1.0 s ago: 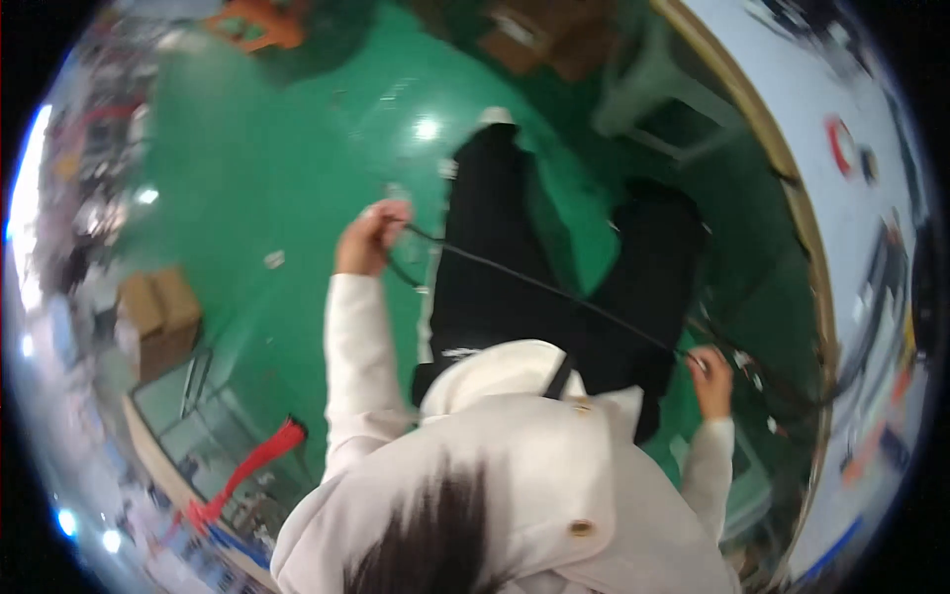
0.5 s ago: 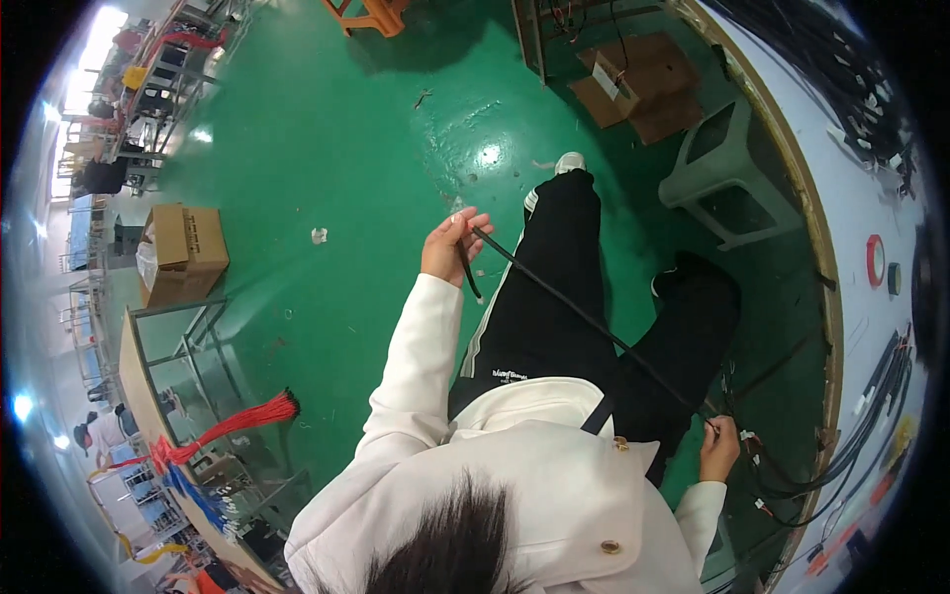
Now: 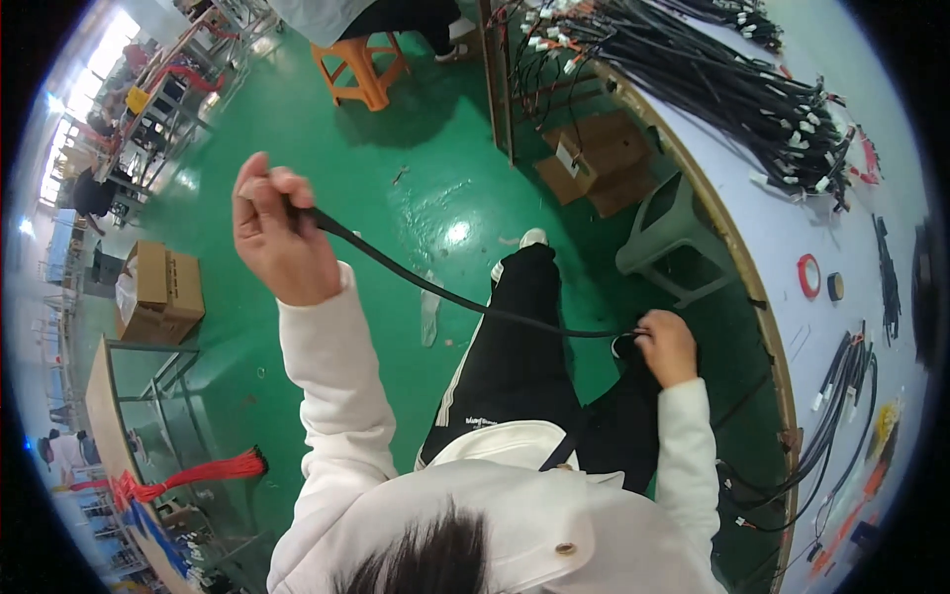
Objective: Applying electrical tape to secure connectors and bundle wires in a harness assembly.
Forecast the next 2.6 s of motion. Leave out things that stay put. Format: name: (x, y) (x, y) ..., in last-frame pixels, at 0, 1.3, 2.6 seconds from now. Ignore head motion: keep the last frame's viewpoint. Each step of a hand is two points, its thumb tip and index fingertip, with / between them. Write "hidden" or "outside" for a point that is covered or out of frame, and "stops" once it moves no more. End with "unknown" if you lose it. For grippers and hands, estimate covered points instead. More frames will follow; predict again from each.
black cable harness with white connector: (468, 304) (647, 341) (655, 354)
left hand: (270, 184)/(284, 161) (610, 293)/(636, 278) (633, 361)/(633, 371)
right hand: (644, 335)/(649, 322) (642, 361)/(632, 345) (661, 361)/(654, 365)

